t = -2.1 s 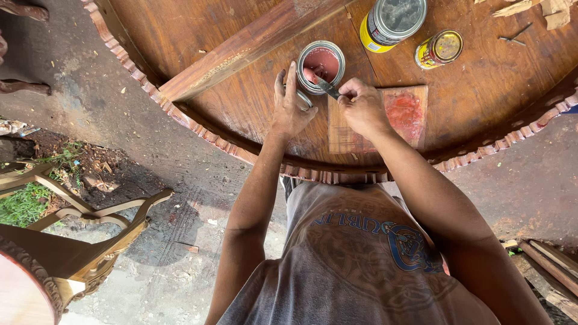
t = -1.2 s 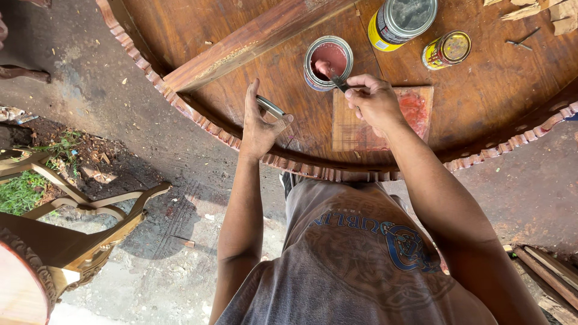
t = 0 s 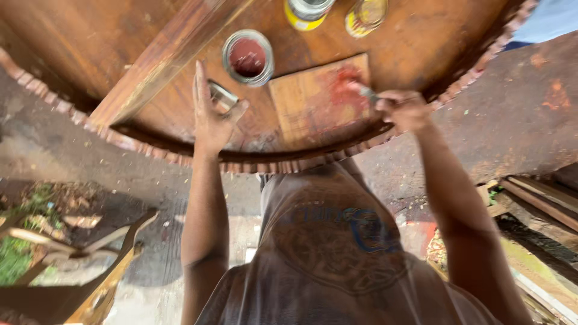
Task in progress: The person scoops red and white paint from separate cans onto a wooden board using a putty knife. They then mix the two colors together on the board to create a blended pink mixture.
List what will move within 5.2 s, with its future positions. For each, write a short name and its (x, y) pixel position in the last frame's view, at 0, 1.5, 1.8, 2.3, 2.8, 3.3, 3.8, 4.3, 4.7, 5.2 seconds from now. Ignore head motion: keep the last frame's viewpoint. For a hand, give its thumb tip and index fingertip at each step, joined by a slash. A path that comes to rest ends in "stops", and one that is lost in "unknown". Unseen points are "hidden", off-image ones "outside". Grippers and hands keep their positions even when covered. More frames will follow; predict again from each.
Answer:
putty knife with dark handle: (370, 94) (377, 82) (382, 94) (340, 100) (313, 92) (288, 84) (301, 71) (294, 69) (290, 69) (291, 77)
blue-labelled can of red paint: (248, 59) (248, 59) (244, 53) (237, 68) (269, 78) (274, 68) (259, 60) stops
embossed grey metal lid: (222, 95) (246, 67) (237, 71) (224, 77) (245, 82) (242, 76) (233, 95) (213, 96) (212, 84) (212, 71)
left hand: (248, 110)/(197, 70) (258, 85)/(223, 30) (256, 78)/(248, 31) (244, 89)/(218, 50) (275, 113)/(256, 64) (281, 105)/(257, 60) (266, 109)/(229, 65) (245, 104)/(211, 65) (246, 94)/(208, 52) (241, 87)/(204, 41)
right hand: (384, 113)/(380, 105) (402, 105)/(385, 87) (382, 109)/(381, 96) (351, 106)/(343, 93) (304, 89)/(297, 81) (299, 84)/(299, 81) (305, 82)/(310, 75) (301, 74)/(299, 78) (298, 76)/(293, 74) (302, 80)/(292, 73)

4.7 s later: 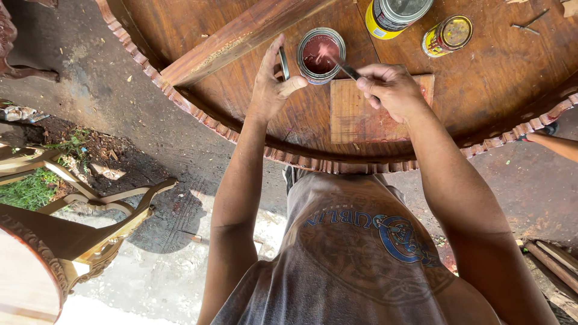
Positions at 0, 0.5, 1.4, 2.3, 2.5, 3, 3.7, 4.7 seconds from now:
putty knife with dark handle: (352, 73) (351, 81) (436, 110) (407, 100) (412, 99) (414, 115) (438, 128) (428, 120)
embossed grey metal lid: (284, 63) (285, 52) (318, 44) (269, 41) stops
small paint-stained wooden board: (381, 109) (381, 109) (381, 109) (381, 109) (381, 109) (381, 109) (389, 88) (410, 93)
left hand: (306, 85)/(280, 35) (303, 76)/(280, 24) (335, 82)/(336, 17) (313, 127)/(295, 105) (308, 129)/(293, 102) (320, 127)/(305, 93) (331, 126)/(336, 99) (335, 123)/(341, 98)
right hand: (359, 82)/(353, 79) (361, 87)/(352, 78) (442, 116)/(438, 110) (431, 126)/(413, 106) (419, 110)/(417, 104) (417, 124)/(417, 117) (442, 133)/(443, 128) (432, 148)/(430, 125)

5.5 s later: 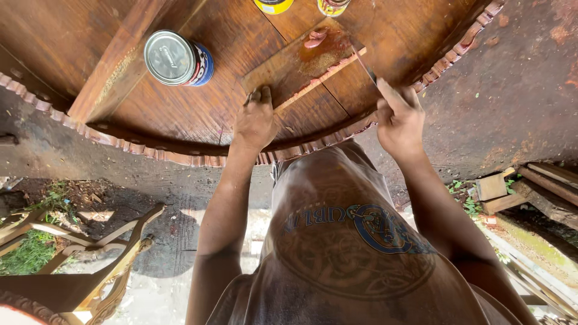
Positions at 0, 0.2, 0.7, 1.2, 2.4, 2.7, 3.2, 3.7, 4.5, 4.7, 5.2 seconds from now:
putty knife with dark handle: (370, 76) (364, 72) (313, 95) (318, 98) (338, 114) (352, 76) (353, 67) (350, 67) (355, 73) (343, 76) (312, 90)
yellow-labelled can of white paint: (273, 5) (273, 5) (273, 5) (273, 5) (273, 5) (273, 5) (273, 5) (249, 56) (223, 111) stops
plain shiny metal lid: hidden hidden hidden hidden hidden hidden hidden hidden (208, 115) (210, 113) (182, 156)
small paint-stained wooden board: (304, 65) (300, 72) (305, 66) (304, 64) (301, 71) (291, 70) stops
left hand: (267, 111)/(264, 85) (266, 113)/(264, 87) (266, 112)/(263, 88) (268, 115)/(265, 91) (271, 123)/(267, 96) (259, 113)/(259, 85) (283, 43)/outside unknown
right hand: (387, 103)/(382, 83) (375, 95)/(369, 74) (338, 114)/(325, 100) (333, 114)/(331, 107) (353, 121)/(351, 116) (366, 82)/(360, 72) (369, 75)/(360, 63) (380, 77)/(361, 69) (363, 74)/(359, 74) (353, 81)/(349, 84) (322, 100)/(319, 96)

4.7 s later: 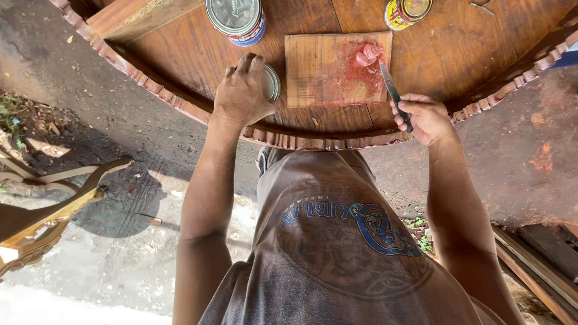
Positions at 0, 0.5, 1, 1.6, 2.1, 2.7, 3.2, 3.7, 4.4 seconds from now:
putty knife with dark handle: (395, 96) (366, 97) (307, 98) (401, 91) (398, 91) (353, 94) (307, 97) (299, 106) (292, 103)
yellow-labelled can of white paint: (269, 84) (269, 84) (283, 91) (276, 94) (272, 93) (281, 92) (281, 92) (278, 91) (262, 88)
plain shiny metal lid: (266, 83) (223, 115) (270, 114) (258, 113) (251, 115) (271, 116) (271, 114) (268, 114) (240, 103)
left hand: (273, 106)/(260, 59) (216, 91)/(211, 78) (286, 127)/(259, 79) (277, 122)/(251, 72) (276, 121)/(249, 70) (284, 123)/(266, 72) (282, 125)/(267, 73) (279, 126)/(268, 74) (259, 129)/(231, 70)
right hand: (402, 103)/(397, 104) (372, 110)/(369, 105) (322, 104)/(318, 97) (414, 100)/(414, 93) (410, 99)/(405, 91) (322, 103)/(314, 92) (320, 104)/(311, 99) (301, 108)/(304, 103) (302, 109)/(304, 109)

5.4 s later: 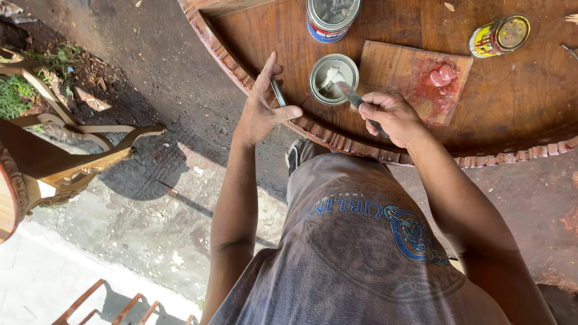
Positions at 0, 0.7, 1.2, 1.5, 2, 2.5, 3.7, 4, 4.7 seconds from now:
putty knife with dark handle: (356, 100) (461, 114) (460, 109) (466, 101) (449, 104) hidden (450, 81) (447, 93) (447, 86)
yellow-labelled can of white paint: (333, 79) (355, 86) (311, 65) (289, 55) stops
plain shiny metal lid: (278, 93) (353, 80) (298, 52) (275, 50) stops
left hand: (305, 115)/(274, 53) (366, 114)/(375, 64) (336, 66)/(306, 16) (360, 87)/(364, 45) (362, 89)/(375, 59) (362, 100)/(368, 75) (360, 100)/(365, 69) (359, 97)/(366, 72) (364, 100)/(364, 69)
right hand: (362, 108)/(357, 108) (465, 122)/(461, 118) (454, 130)/(460, 113) (466, 125)/(467, 109) (454, 120)/(455, 113) (453, 118)/(452, 105) (443, 121)/(436, 105) (445, 118)/(445, 107) (439, 121)/(436, 106)

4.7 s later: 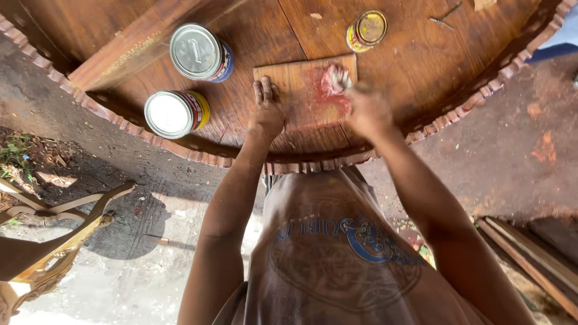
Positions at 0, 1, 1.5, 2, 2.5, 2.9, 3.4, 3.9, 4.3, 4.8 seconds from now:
putty knife with dark handle: (346, 84) (340, 95) (342, 99) (343, 103) (347, 106) (364, 96) (353, 111) (345, 82) (356, 106) (331, 110)
right hand: (352, 117)/(344, 104) (352, 112)/(345, 103) (354, 113)/(349, 103) (354, 111)/(348, 103) (368, 107)/(357, 99) (378, 107)/(371, 98) (372, 113)/(360, 104) (367, 108)/(353, 96) (376, 105)/(367, 97) (350, 115)/(345, 105)

